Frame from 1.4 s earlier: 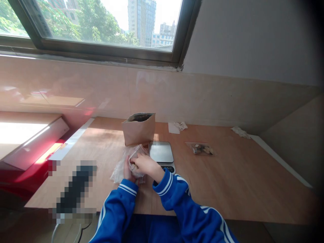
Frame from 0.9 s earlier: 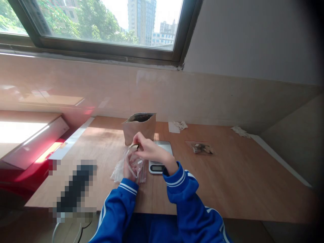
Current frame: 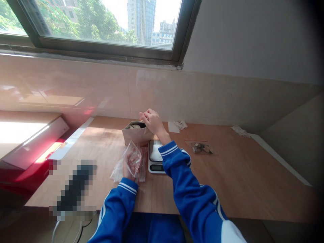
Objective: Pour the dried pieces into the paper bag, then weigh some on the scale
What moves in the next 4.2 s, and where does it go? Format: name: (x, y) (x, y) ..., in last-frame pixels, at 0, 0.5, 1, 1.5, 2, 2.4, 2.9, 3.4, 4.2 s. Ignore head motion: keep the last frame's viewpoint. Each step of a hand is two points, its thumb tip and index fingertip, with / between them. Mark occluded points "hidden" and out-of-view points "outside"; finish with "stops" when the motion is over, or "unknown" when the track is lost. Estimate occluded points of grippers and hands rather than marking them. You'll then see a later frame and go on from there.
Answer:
clear zip bag with red seal: (133, 159) (133, 160) (133, 158) (133, 158) (142, 165) (154, 161) (152, 173) (159, 169) (134, 163)
few pale dried slices: (143, 117) (148, 113) hidden hidden hidden hidden hidden hidden hidden
right hand: (141, 114)/(142, 121) (154, 103)/(149, 112) (143, 105)/(144, 110) (142, 121)/(142, 120) (145, 149)/(145, 149) (168, 147)/(162, 149) (166, 153)/(159, 156) (179, 153)/(170, 151) (165, 164)/(161, 162)

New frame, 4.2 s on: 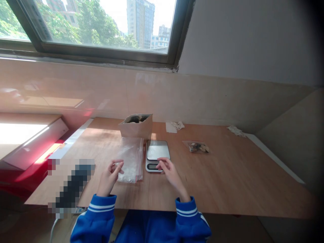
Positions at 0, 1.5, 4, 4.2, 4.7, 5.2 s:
clear zip bag with red seal: (197, 147) (170, 171) (155, 165) (154, 166) (150, 170) (150, 171)
handful of dark and orange dried pieces: (195, 146) (170, 173) (152, 166) (151, 168) stops
left hand: (124, 163)/(123, 162) (160, 173)/(159, 174) (142, 162)/(149, 160) (141, 163)/(147, 159) (140, 164)/(142, 161) (144, 164)/(153, 166)
right hand: (161, 162)/(158, 161) (183, 157)/(180, 157) (169, 164)/(171, 165) (165, 163)/(164, 163) (146, 174)/(149, 164) (150, 177)/(151, 166)

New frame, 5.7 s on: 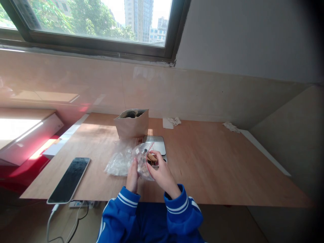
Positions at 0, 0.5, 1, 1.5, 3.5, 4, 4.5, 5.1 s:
clear zip bag with red seal: (143, 161) (139, 158) (134, 155) (126, 152) hidden (123, 158) (127, 157) (127, 153)
handful of dark and orange dried pieces: (152, 159) (155, 158) (158, 153) (161, 131) (133, 115) (128, 115) (133, 115) (133, 115)
small bunch of pale dried slices: hidden (141, 168) (134, 164) (126, 157) hidden (124, 161) (126, 161) (128, 137)
left hand: (137, 158)/(143, 155) (134, 159)/(137, 157) (127, 158)/(133, 153) (120, 157)/(124, 149) unknown
right hand: (147, 164)/(148, 153) (147, 163)/(152, 153) (157, 155)/(164, 150) (160, 132)/(164, 126) (136, 117)/(133, 108) (132, 117)/(131, 116) (127, 158)/(126, 160) (127, 160)/(126, 160)

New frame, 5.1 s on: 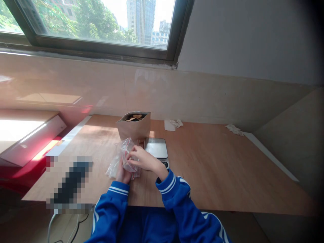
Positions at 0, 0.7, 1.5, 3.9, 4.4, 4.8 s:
clear zip bag with red seal: (129, 155) (129, 154) (130, 155) (137, 160) (164, 164) (153, 171)
small bunch of pale dried slices: (130, 139) (134, 101) (130, 112) (129, 119) stops
right hand: (128, 162)/(128, 163) (139, 99)/(137, 101) (137, 114)/(132, 106) (146, 146)/(145, 144) (180, 153)/(179, 150) (164, 156)/(162, 152)

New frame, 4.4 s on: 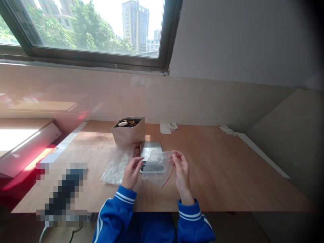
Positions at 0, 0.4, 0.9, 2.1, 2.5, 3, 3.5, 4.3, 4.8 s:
clear zip bag with red seal: (157, 167) (146, 174) (141, 179) (126, 163) (123, 164) stops
left hand: (141, 162)/(143, 159) (140, 162)/(140, 160) (131, 159)/(131, 163) (121, 162)/(121, 161) (111, 168)/(104, 165) (123, 163)/(120, 152) (122, 172)/(130, 160) (112, 172)/(117, 158) (123, 129)/(125, 123)
right hand: (174, 155)/(173, 152) (158, 159)/(157, 156) (153, 161)/(152, 158) (137, 176)/(136, 169) (158, 171)/(154, 165) (160, 174)/(156, 168) (162, 172)/(156, 169) (190, 163)/(186, 160) (189, 166)/(185, 163)

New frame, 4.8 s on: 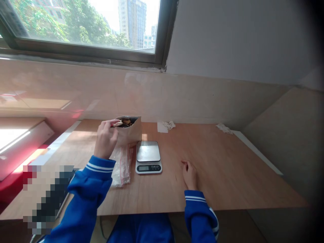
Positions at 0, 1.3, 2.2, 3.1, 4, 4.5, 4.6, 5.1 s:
bunch of brown dried pieces: hidden hidden (125, 108) (150, 151) stops
pinch of dark and tan dried pieces: hidden hidden hidden hidden hidden (125, 122) (128, 116) (150, 157)
left hand: (117, 129)/(119, 123) (129, 126)/(126, 126) (124, 111)/(128, 105) (152, 151)/(154, 148) (130, 124)/(131, 122) (127, 122)/(132, 119) (128, 118)/(132, 116) (149, 160)/(154, 161)

